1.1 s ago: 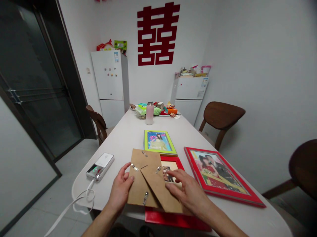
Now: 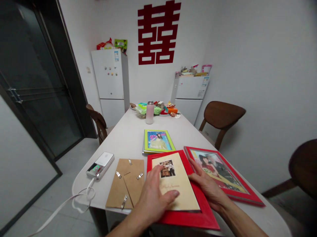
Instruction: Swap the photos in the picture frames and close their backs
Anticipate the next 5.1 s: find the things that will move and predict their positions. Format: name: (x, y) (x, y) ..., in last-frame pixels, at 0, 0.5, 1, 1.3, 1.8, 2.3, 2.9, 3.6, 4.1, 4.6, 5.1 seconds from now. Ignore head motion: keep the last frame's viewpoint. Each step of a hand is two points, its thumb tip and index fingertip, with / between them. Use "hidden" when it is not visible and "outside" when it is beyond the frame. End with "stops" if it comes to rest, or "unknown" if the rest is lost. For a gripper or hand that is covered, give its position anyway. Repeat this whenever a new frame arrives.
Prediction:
brown backing board with stand: (127, 182) (127, 182) (127, 182) (127, 182) (127, 182) (127, 182) (127, 182) (128, 183) (128, 183) (171, 184) (172, 183)
purple wedding photo with cream paper back: (172, 181) (149, 172) (146, 181) (146, 180) (146, 174) (170, 177) (172, 182) (172, 184) (171, 185) hidden hidden
left hand: (171, 190)/(161, 165) (145, 168)/(140, 151) (130, 179)/(130, 166) (130, 180)/(132, 168) (151, 201)/(157, 176) (157, 178)/(151, 163) (163, 211)/(161, 187) (146, 220)/(148, 188) (121, 210)/(123, 180) (168, 216)/(163, 183) (173, 211)/(166, 188)
right hand: (187, 173)/(188, 160) (187, 175)/(186, 163) (187, 178)/(184, 173) (177, 178)/(174, 168) (157, 169)/(151, 163) (179, 169)/(175, 159) (181, 170)/(174, 161) (172, 173)/(171, 167) (137, 209)/(133, 188) (190, 211)/(182, 191) (189, 209)/(181, 189)

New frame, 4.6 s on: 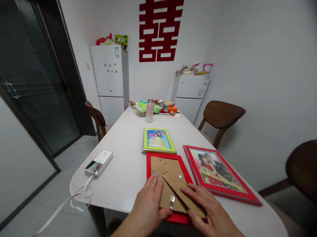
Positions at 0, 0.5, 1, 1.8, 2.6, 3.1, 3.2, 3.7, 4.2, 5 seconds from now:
red picture frame: (170, 183) (170, 183) (171, 183) (170, 183) (171, 183) (172, 183) (172, 182) (172, 182) (177, 181) (223, 164)
brown backing board with stand: (170, 182) (170, 181) (170, 183) (170, 181) (170, 183) (171, 183) (171, 183) (171, 182) (176, 181) hidden
left hand: (167, 214)/(162, 182) (171, 210)/(165, 186) (175, 227)/(162, 185) (173, 229)/(162, 187) (171, 230)/(163, 188) (169, 228)/(165, 202) (169, 227)/(165, 202) (169, 227)/(164, 198) (188, 224)/(186, 201) (212, 182)/(203, 162)
right hand: (188, 210)/(180, 189) (187, 207)/(180, 188) (180, 183)/(180, 177) (180, 213)/(168, 200) (162, 174)/(155, 172) (165, 158)/(165, 161) (163, 159)/(164, 162) (165, 157)/(166, 160) (200, 165)/(193, 164) (236, 162)/(234, 156)

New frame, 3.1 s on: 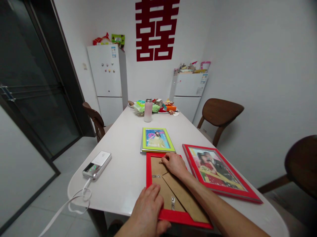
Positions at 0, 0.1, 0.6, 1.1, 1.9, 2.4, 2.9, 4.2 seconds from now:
red picture frame: (171, 184) (170, 183) (171, 183) (176, 181) (223, 162) (213, 163) (217, 166) (217, 166)
purple wedding photo with cream paper back: hidden hidden hidden hidden (222, 162) (211, 163) (217, 166) (217, 166)
lime green picture frame: (157, 140) (157, 140) (157, 140) (157, 140) (157, 140) (157, 140) (155, 145) (163, 185)
left hand: (169, 229)/(164, 203) (168, 229)/(164, 203) (168, 229)/(163, 199) (188, 225)/(185, 202) (211, 181)/(202, 161) (181, 168)/(173, 157) (151, 154)/(152, 153) (184, 225)/(186, 209)
right hand: (164, 157)/(164, 160) (162, 159)/(163, 161) (164, 157)/(165, 160) (198, 164)/(192, 164) (235, 159)/(233, 154) (205, 153)/(202, 147) (158, 163)/(157, 159) (180, 179)/(176, 167)

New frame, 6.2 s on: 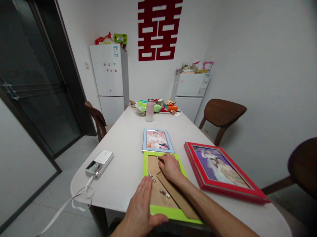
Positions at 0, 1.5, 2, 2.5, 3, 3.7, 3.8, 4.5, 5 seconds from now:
lime green picture frame: (166, 183) (169, 184) (169, 183) (170, 182) (174, 181) (169, 182) stops
brown backing board with stand: (166, 182) (146, 176) (131, 176) (128, 178) (123, 177) stops
yellow dress photo with cream paper back: hidden (168, 178) (168, 178) (168, 178) (170, 178) (139, 178) (140, 179) (139, 178) (141, 168)
left hand: (164, 219)/(152, 179) (136, 173)/(137, 169) (124, 173)/(126, 173) (116, 175)/(113, 165) (185, 209)/(177, 171) (124, 187)/(124, 171) (124, 187)/(124, 172) (142, 206)/(145, 179) (137, 170)/(139, 160)
right hand: (160, 160)/(159, 159) (165, 181)/(161, 170) (177, 177)/(177, 167) (185, 175)/(183, 158) (181, 168)/(186, 153) (184, 175)/(181, 164) (184, 176)/(180, 165) (151, 173)/(146, 168) (154, 161)/(151, 156)

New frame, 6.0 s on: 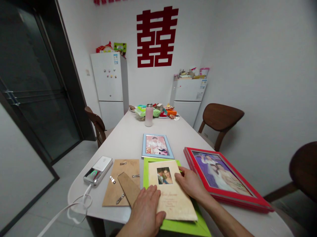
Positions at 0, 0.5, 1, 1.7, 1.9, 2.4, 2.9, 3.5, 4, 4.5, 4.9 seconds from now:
brown backing board with stand: (123, 182) (125, 183) (122, 180) (167, 189) (167, 188) (169, 187) (168, 188) (166, 186) stops
left hand: (164, 216)/(162, 192) (122, 210)/(122, 186) (118, 210)/(117, 185) (162, 218)/(160, 198) (161, 214)/(161, 199) outside/(165, 203) (170, 236)/(165, 204) (167, 236)/(163, 214) (165, 236)/(161, 214) (165, 235)/(161, 211) (164, 235)/(161, 208)
right hand: (177, 173)/(173, 171) (165, 176)/(165, 168) (133, 196)/(127, 178) (186, 212)/(175, 194) (181, 212)/(173, 194) (182, 182)/(178, 185) (182, 189)/(176, 186) (175, 216)/(166, 211) (170, 212)/(165, 214) (170, 210)/(166, 213) (153, 182)/(152, 185)

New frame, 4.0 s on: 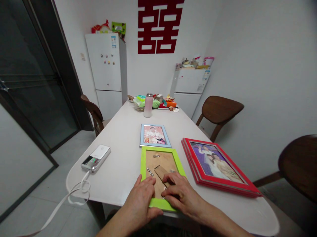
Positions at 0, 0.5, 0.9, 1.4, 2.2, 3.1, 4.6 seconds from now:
lime green picture frame: (164, 174) (163, 175) (164, 175) (163, 177) (164, 174) (189, 153) (228, 160)
yellow dress photo with cream paper back: hidden hidden hidden hidden hidden (187, 152) (228, 159)
left hand: (161, 217)/(158, 197) (161, 216)/(158, 195) (159, 216)/(158, 193) (161, 218)/(158, 193) (164, 209)/(166, 197) unknown
right hand: (166, 196)/(162, 198) (166, 195)/(162, 197) (151, 170)/(149, 172) (155, 157)/(154, 157) (168, 162)/(167, 156) (219, 162)/(215, 150) (185, 149)/(182, 142)

